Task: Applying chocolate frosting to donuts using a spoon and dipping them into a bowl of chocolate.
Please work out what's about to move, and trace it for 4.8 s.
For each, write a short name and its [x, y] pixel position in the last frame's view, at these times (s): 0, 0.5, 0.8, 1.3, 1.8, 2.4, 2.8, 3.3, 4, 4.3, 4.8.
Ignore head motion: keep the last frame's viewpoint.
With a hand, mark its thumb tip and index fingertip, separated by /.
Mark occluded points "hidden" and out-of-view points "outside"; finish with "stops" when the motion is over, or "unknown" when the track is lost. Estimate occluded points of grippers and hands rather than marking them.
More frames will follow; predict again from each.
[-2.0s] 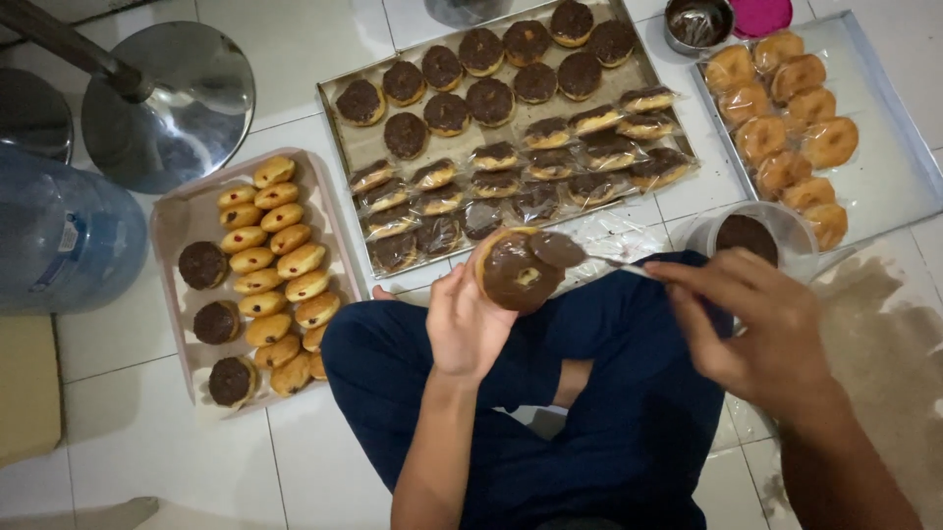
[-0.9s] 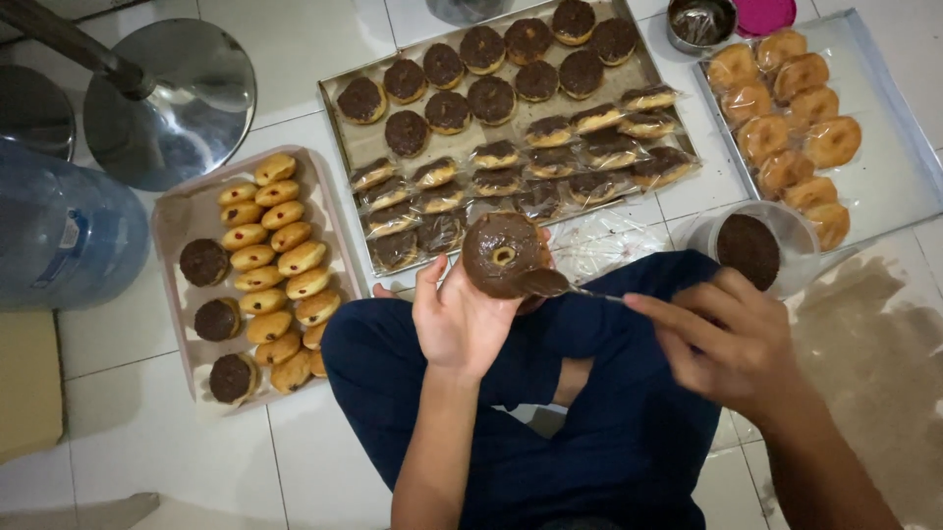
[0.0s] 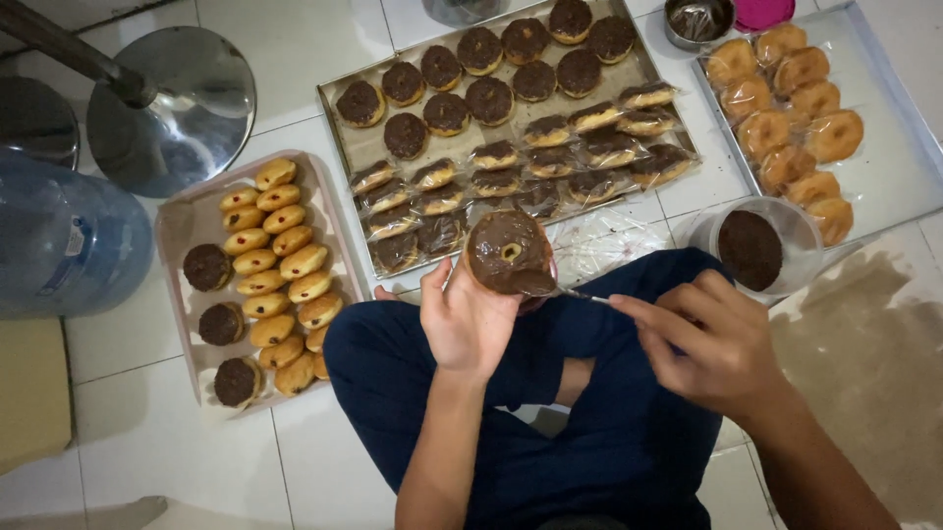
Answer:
chocolate-frosted ring donut: [508, 252] [504, 254] [498, 256] [499, 258] [507, 259] [504, 265] [512, 270] [507, 263] stops
metal spoon: [575, 293] [573, 292] [602, 264] [606, 272] [583, 279] [601, 270] [612, 272] [607, 279] [621, 286] [612, 288] [622, 276]
right hand: [645, 304]/[613, 299] [638, 303]/[611, 294] [672, 280]/[645, 274] [659, 299]/[643, 277] [627, 303]/[612, 291] [645, 295]/[629, 282] [671, 291]/[651, 280] [671, 299]/[650, 285] [682, 307]/[662, 294] [687, 309]/[659, 302] [669, 282]/[651, 273]

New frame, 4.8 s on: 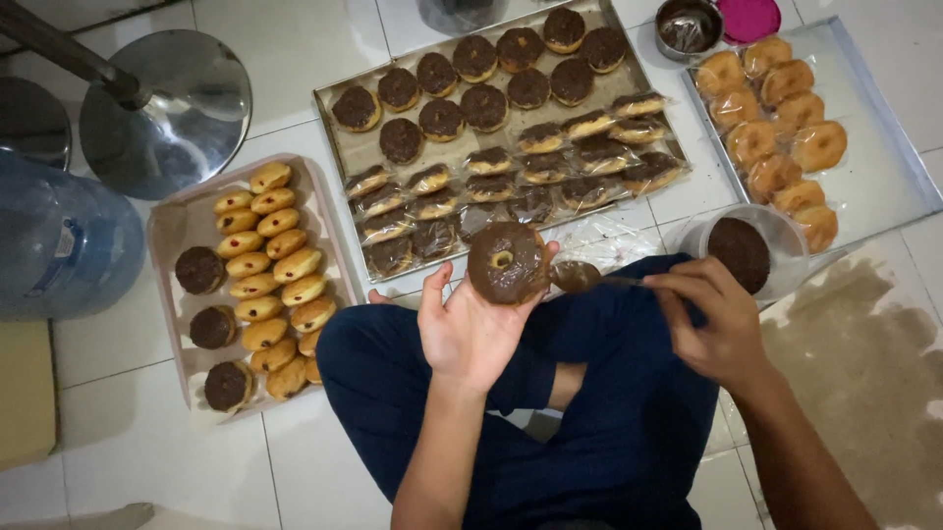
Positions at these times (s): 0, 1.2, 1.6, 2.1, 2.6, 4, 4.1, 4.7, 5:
chocolate-frosted ring donut: [507, 262] [535, 272] [531, 266] [505, 256] [511, 258] [460, 260] [455, 263] [636, 286] [755, 308]
metal spoon: [616, 280] [609, 264] [595, 283] [589, 292] [581, 292] [548, 300] [538, 294] [524, 301] [524, 301]
left hand: [452, 262]/[504, 228] [482, 280]/[515, 240] [475, 272]/[512, 233] [448, 265]/[489, 223] [453, 268]/[495, 222] [424, 283]/[435, 230] [425, 285]/[429, 232] [597, 293]/[600, 263] [715, 302]/[729, 278]
right hand: [662, 286]/[644, 276] [666, 289]/[642, 275] [644, 308]/[620, 288] [653, 312]/[631, 298] [637, 311]/[615, 298] [574, 312]/[565, 304] [548, 307]/[542, 299] [645, 327]/[668, 275] [747, 345]/[771, 310]

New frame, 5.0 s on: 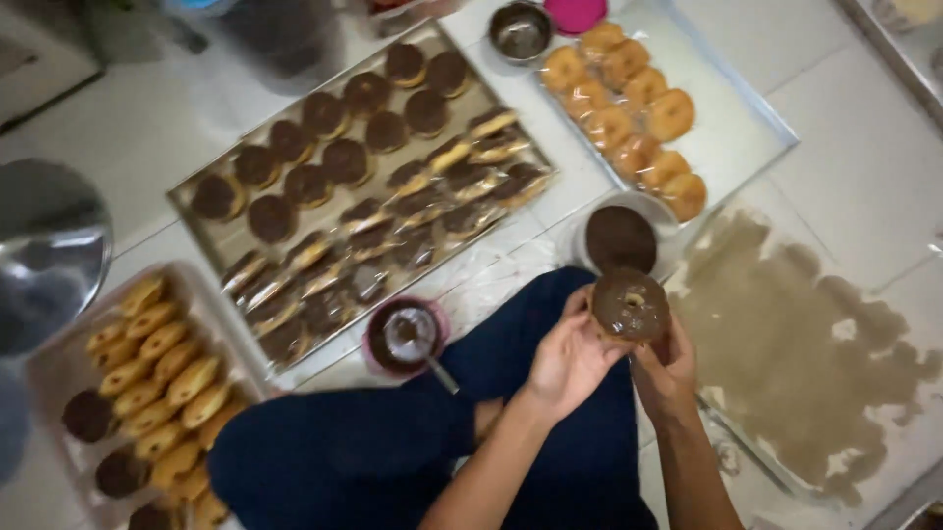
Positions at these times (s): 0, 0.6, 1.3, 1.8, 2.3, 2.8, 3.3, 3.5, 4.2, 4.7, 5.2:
chocolate-frosted ring donut: [629, 306] [729, 292] [612, 247] [613, 251] [612, 252] [611, 251] [668, 248] [663, 247] [610, 255] [633, 242] [690, 238]
left hand: [587, 314]/[591, 288] [576, 240]/[572, 232] [580, 201]/[569, 213] [559, 211]/[561, 220] [552, 208]/[558, 220] [552, 209]/[558, 222] [549, 207]/[560, 222] [547, 207]/[558, 222] [541, 207]/[553, 221] stops
right hand: [636, 341]/[651, 298] [756, 309]/[737, 276] [612, 267]/[621, 235] [608, 267]/[610, 232] [619, 277]/[619, 245] [619, 271]/[620, 247] [703, 241]/[666, 219] [682, 249]/[663, 232] [607, 281]/[618, 234] [649, 245]/[646, 220] [724, 244]/[688, 231]

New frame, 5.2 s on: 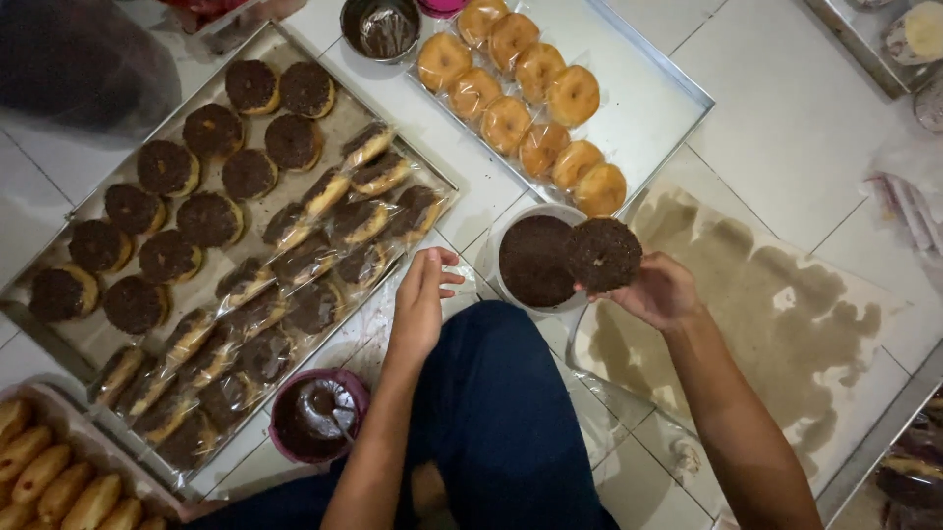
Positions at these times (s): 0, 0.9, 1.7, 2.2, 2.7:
chocolate-frosted ring donut: [603, 255] [193, 407] outside outside outside
left hand: [429, 253]/[454, 258] outside/[137, 514] outside outside outside
right hand: [637, 262]/[596, 253] [203, 414]/[166, 403] outside outside outside

